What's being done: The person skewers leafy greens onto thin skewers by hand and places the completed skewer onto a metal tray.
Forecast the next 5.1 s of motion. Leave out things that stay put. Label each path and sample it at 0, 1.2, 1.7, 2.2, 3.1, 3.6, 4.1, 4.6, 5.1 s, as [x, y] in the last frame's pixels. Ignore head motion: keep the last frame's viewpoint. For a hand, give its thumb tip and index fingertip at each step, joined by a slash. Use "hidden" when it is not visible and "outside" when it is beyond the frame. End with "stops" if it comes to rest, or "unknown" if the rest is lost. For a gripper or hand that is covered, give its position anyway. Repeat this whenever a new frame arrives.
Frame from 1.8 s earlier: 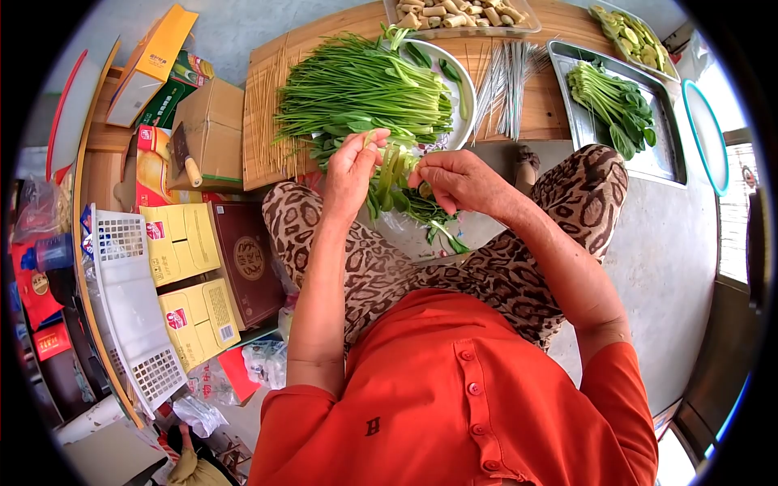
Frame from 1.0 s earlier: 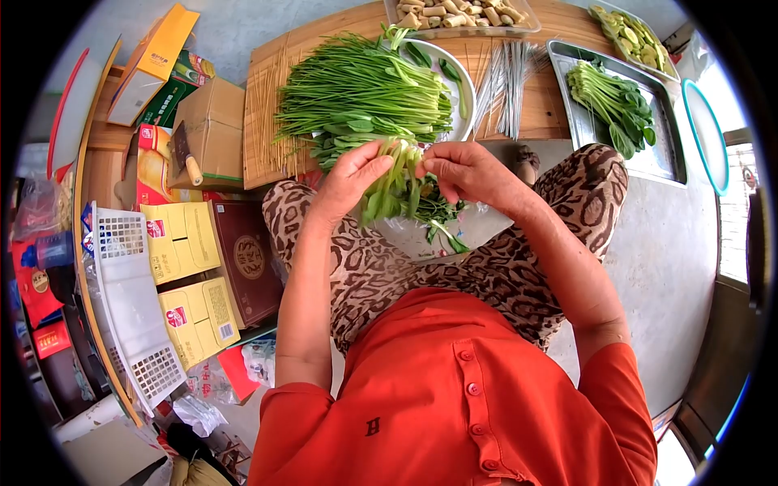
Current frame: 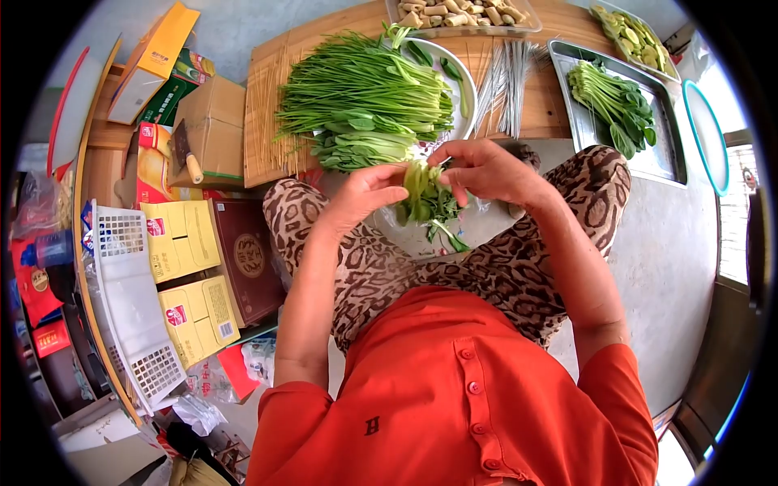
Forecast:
thin skewer threaded with leafy greens: [421, 186] [425, 228] [422, 226] [420, 220] [417, 208] [417, 201] [419, 196] [419, 190] [432, 170]
handful of leafy green stalks: hidden [377, 148] [331, 94] [374, 151] [299, 116] [331, 140] [308, 114] [282, 96] [344, 140]
left hand: [405, 183]/[413, 174] [381, 152]/[388, 144] [328, 78]/[330, 75] [383, 151]/[390, 142] [300, 92]/[297, 90] [340, 118]/[330, 121] [310, 90]/[309, 90] [272, 69]/[271, 65] [354, 137]/[355, 127]
right hand: [441, 176]/[431, 168] [439, 219]/[426, 215] [436, 216]/[425, 212] unknown

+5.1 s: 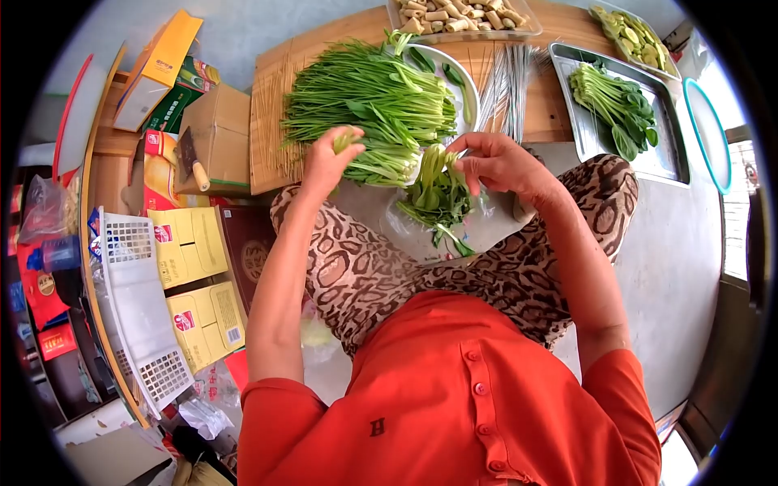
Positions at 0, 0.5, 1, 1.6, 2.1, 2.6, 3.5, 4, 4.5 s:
thin skewer threaded with leafy greens: [436, 177] [444, 166] [434, 167] [421, 168] [410, 171] [411, 172] [414, 172] stops
handful of leafy green stalks: [349, 148] [376, 166] [315, 142] [345, 164] [359, 157] stops
left hand: [359, 145]/[359, 135] [387, 176]/[395, 160] [323, 119]/[322, 112] [349, 133]/[343, 131] [373, 135]/[368, 135] [375, 139]/[372, 138] stops
right hand: [457, 164]/[447, 161] [464, 149]/[458, 151] unknown

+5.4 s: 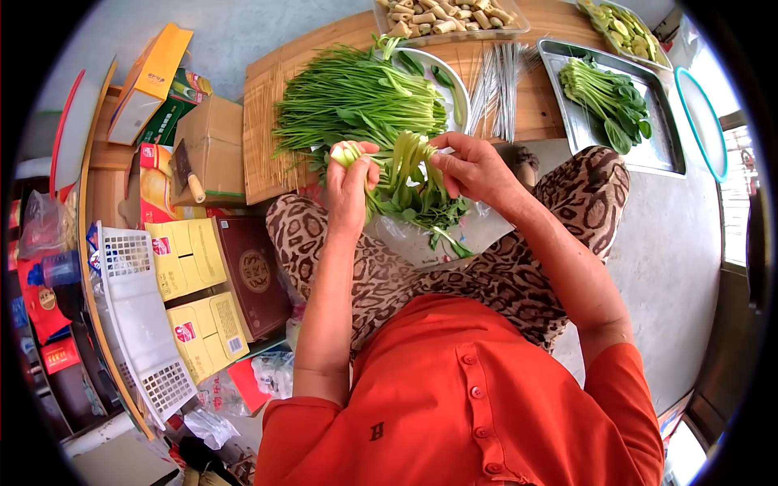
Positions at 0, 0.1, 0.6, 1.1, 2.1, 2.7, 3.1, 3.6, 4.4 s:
thin skewer threaded with leafy greens: [411, 164] [409, 165] [401, 177] [399, 175] [400, 179] [402, 178] [401, 173] [394, 180] [396, 180]
handful of leafy green stalks: [362, 169] [359, 169] [357, 169] [289, 170] hidden [372, 185] [356, 185] [356, 177] [362, 172]
left hand: [365, 155]/[368, 149] [363, 153]/[366, 149] [358, 149]/[357, 146] [294, 144]/[289, 135] unknown
right hand: [434, 159]/[430, 161] [433, 161]/[430, 163] [424, 174]/[420, 175] [425, 172]/[419, 173] [423, 175]/[416, 174] [422, 174]/[417, 172] [425, 170]/[421, 170] [418, 176]/[415, 176] [419, 176]/[415, 176]

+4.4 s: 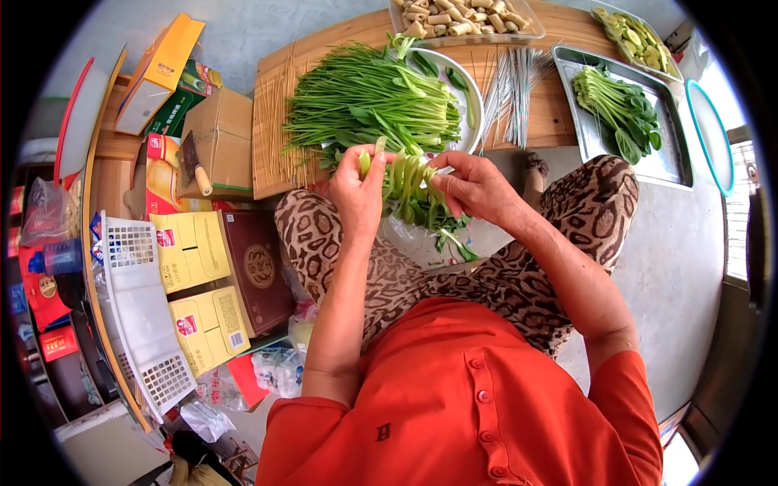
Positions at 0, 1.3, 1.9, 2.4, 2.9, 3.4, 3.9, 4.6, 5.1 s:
handful of leafy green stalks: [376, 171] [355, 186] [361, 177] [374, 171] [375, 171] [382, 171] [356, 179] [383, 167] [385, 167]
left hand: [381, 154]/[379, 154] [331, 146]/[356, 137] [360, 153]/[359, 150] [377, 149]/[374, 150] [378, 151]/[376, 150] [384, 158]/[383, 151] [330, 147]/[356, 135] [377, 150]/[372, 148] [378, 152]/[373, 149]

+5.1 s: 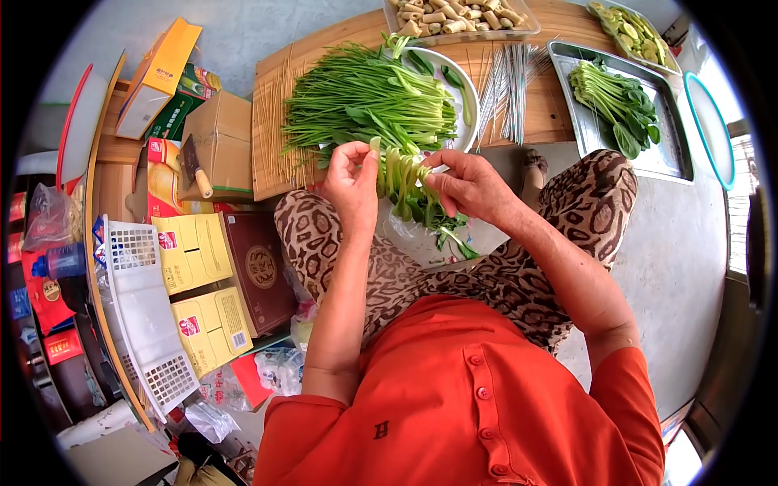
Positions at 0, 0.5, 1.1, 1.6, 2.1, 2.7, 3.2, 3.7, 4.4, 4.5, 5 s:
thin skewer threaded with leafy greens: [405, 177] [404, 178] [450, 109] [487, 91] [483, 92] [452, 118] [421, 160] stops
single leafy green stalk: hidden hidden hidden [398, 154] [384, 120] [357, 125] [385, 152] [383, 152] stops
left hand: [372, 151]/[367, 149] [375, 154]/[370, 150] [358, 153]/[355, 140] [405, 156]/[415, 145] [363, 110]/[368, 100] [345, 101]/[346, 88] [378, 125]/[386, 115] [377, 128]/[385, 118] stops
right hand: [428, 177]/[423, 175] [428, 175]/[424, 174] [494, 113]/[482, 110] [520, 95]/[509, 94] [516, 96]/[504, 95] [482, 122]/[470, 122] [446, 161]/[439, 162] [445, 163]/[438, 164] stops

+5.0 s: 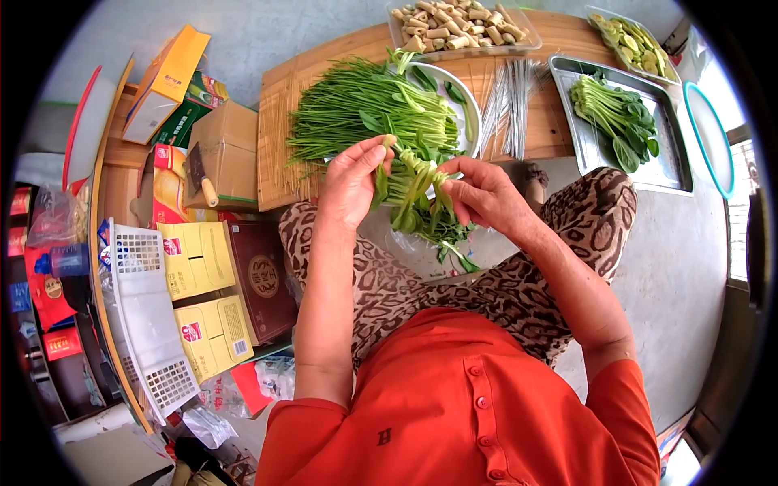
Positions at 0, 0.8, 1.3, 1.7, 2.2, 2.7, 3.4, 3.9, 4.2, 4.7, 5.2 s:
thin skewer threaded with leafy greens: [421, 182] [417, 185] [415, 186] [380, 177] [359, 208] [362, 204] [373, 200] [422, 156] [498, 105] [500, 114] [470, 134]
single leafy green stalk: hidden hidden hidden hidden hidden hidden hidden hidden hidden [395, 170] [346, 140]
left hand: [379, 149]/[387, 137] [380, 150]/[391, 140] [390, 160]/[398, 143] [367, 164]/[372, 149] [363, 201]/[359, 174] [341, 190]/[353, 174] [363, 195]/[374, 166] [326, 152]/[339, 128] [378, 164]/[382, 159] [405, 159]/[409, 153] [321, 122]/[325, 116]
right hand: [444, 183]/[438, 185] [446, 182]/[434, 181] [448, 181]/[434, 179] [436, 173]/[430, 166] [415, 195]/[419, 201] [413, 185]/[413, 195] [421, 184]/[424, 193] [489, 160]/[482, 169] [538, 129]/[529, 133] [532, 131]/[525, 136] [514, 155]/[505, 163]

